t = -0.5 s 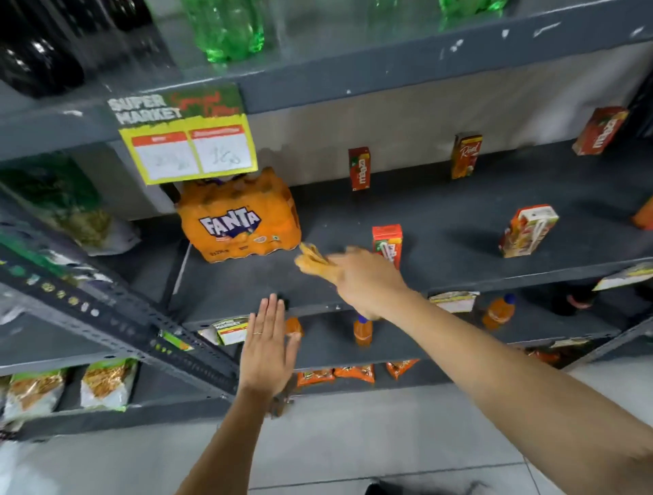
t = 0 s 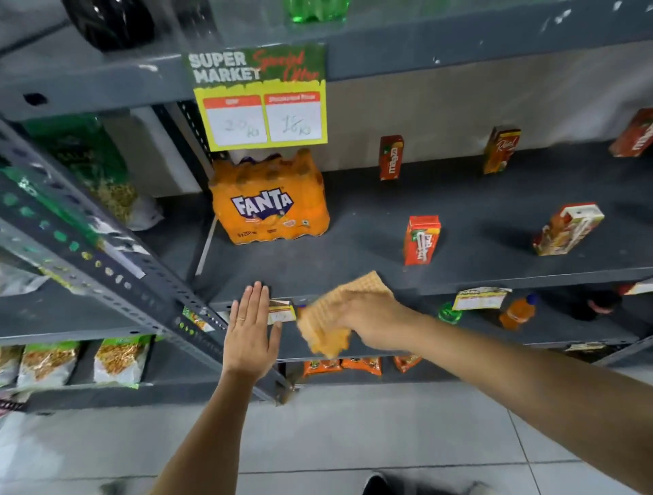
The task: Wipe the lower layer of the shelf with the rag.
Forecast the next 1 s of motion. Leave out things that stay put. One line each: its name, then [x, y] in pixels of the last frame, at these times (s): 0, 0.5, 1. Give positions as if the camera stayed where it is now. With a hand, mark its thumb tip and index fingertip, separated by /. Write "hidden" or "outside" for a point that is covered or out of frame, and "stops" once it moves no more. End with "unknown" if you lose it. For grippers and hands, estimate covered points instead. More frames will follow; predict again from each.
left hand: [276, 320]/[262, 289] [393, 313]/[379, 271] outside

